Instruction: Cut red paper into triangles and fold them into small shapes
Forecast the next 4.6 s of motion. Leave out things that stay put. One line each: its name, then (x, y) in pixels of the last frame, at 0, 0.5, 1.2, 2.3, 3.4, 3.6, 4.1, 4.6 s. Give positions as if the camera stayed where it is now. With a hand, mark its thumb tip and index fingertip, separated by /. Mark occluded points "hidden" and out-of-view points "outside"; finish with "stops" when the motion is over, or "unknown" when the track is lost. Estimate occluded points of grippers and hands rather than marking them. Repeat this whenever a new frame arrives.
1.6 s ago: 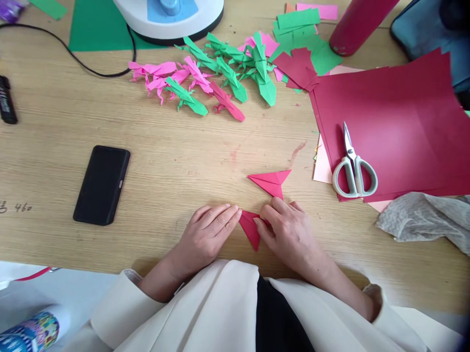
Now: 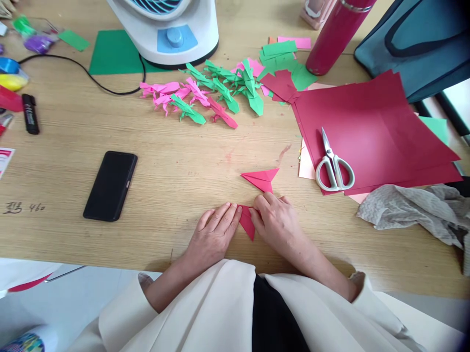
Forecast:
folded red paper triangle: (248, 220) (247, 221) (250, 219) (257, 214) (256, 196) (257, 198) (260, 205) (258, 199)
left hand: (230, 229)/(242, 212) (232, 230)/(241, 211) (238, 232)/(250, 214) (246, 208)/(246, 212) (260, 202)/(257, 203) (259, 202)/(252, 208) (255, 206)/(238, 210) (262, 205)/(245, 211)
right hand: (255, 206)/(257, 213) (255, 207)/(258, 213) (261, 207)/(259, 211) (262, 209)/(261, 194) (258, 201)/(263, 203) (258, 203)/(263, 203) (273, 189)/(277, 195) (257, 206)/(261, 204)

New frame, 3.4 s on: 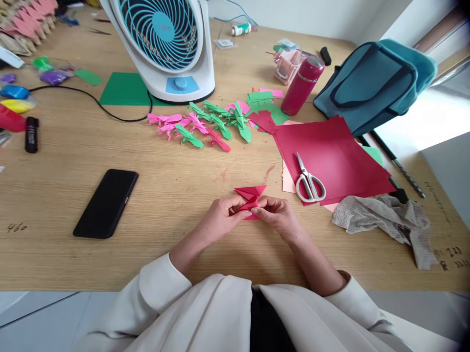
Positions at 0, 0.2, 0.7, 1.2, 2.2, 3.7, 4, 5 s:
folded red paper triangle: (250, 206) (250, 208) (253, 215) (251, 209) (255, 218) (247, 213) (239, 223) (254, 209)
left hand: (253, 212)/(250, 214) (252, 212)/(246, 218) (249, 216)/(234, 220) (255, 215)/(240, 221) (252, 215)/(243, 222) (248, 210)/(245, 217) (244, 203)/(237, 211) (245, 212)/(248, 216)
right hand: (252, 210)/(256, 212) (252, 212)/(256, 212) (263, 200)/(266, 205) (251, 214)/(253, 214) (251, 212)/(257, 214) (247, 218)/(251, 222) (245, 222)/(252, 226) (250, 212)/(247, 210)

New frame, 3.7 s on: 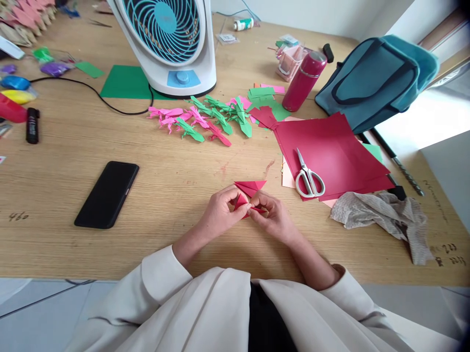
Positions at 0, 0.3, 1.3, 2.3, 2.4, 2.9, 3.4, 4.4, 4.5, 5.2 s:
folded red paper triangle: (246, 205) (238, 215) (253, 202) (252, 199) (249, 199) (244, 200) (230, 209) (232, 209) (234, 211) (241, 207)
left hand: (248, 203)/(244, 209) (243, 195)/(237, 203) (244, 205)/(247, 209) (236, 189)/(234, 197) (234, 187)/(233, 195) (225, 182)/(225, 189) (219, 199)/(213, 209) (226, 201)/(230, 205) (228, 209)/(236, 203) (238, 226)/(241, 205)
right hand: (246, 210)/(250, 215) (244, 214)/(251, 219) (249, 205)/(246, 203) (263, 192)/(267, 202) (260, 194)/(265, 203) (256, 198)/(259, 206) (255, 201)/(251, 202) (244, 213)/(237, 206) (244, 214)/(237, 208) (262, 202)/(256, 202)

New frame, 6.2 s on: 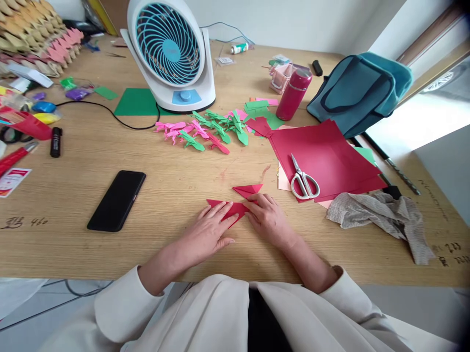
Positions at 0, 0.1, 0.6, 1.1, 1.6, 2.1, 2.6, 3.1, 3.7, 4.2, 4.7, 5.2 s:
folded red paper triangle: (233, 209) (233, 209) (231, 208) (231, 209) (213, 203) (203, 200) (192, 197) stops
folded red paper triangle: (249, 190) (249, 190) (249, 190) (249, 190) (249, 190) (249, 190) (251, 191) (252, 192) (243, 205) (244, 206) (244, 206) (251, 205)
left hand: (232, 237)/(239, 215) (233, 234)/(237, 215) (239, 242)/(236, 210) (240, 243)/(235, 209) (224, 229)/(218, 200) (220, 223)/(218, 196) (236, 195)/(235, 187) (241, 194)/(237, 194) (229, 199)/(228, 202) (234, 198)/(231, 202) (240, 201)/(242, 203) (246, 227)/(251, 207)
right hand: (248, 212)/(242, 206) (248, 212)/(242, 207) (246, 213)/(240, 209) (242, 224)/(241, 206) (251, 217)/(246, 215) (259, 208)/(251, 204) (264, 192)/(257, 186) (262, 196)/(256, 189) (260, 203)/(251, 199) (256, 209)/(245, 204) (256, 209)/(249, 209) (276, 193)/(273, 198)

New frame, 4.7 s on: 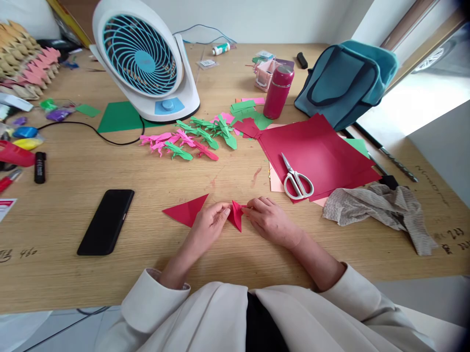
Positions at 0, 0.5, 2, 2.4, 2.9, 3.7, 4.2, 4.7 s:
left hand: (231, 210)/(234, 211) (242, 235)/(245, 214) (247, 244)/(247, 219) (216, 225)/(210, 199) (193, 217)/(191, 194) (235, 252)/(239, 220) (232, 253)/(235, 221) (233, 254)/(234, 219)
right hand: (249, 216)/(243, 216) (268, 198)/(265, 202) (249, 231)/(245, 209) (247, 232)/(242, 211) (234, 241)/(232, 219) (239, 230)/(250, 208) (238, 232)/(244, 210) (237, 233)/(248, 210)

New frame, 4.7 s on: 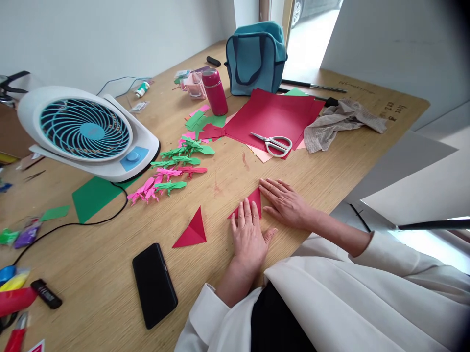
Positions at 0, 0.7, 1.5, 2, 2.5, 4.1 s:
left hand: (272, 226)/(253, 202) (273, 230)/(261, 204) (272, 231)/(256, 208) (268, 230)/(254, 212) (253, 223)/(246, 208) (247, 216)/(242, 202)
right hand: (263, 209)/(258, 187) (257, 197)/(252, 186) (261, 180)/(258, 179) (251, 196)/(258, 195) (253, 205)/(255, 204) (246, 200)/(252, 202)

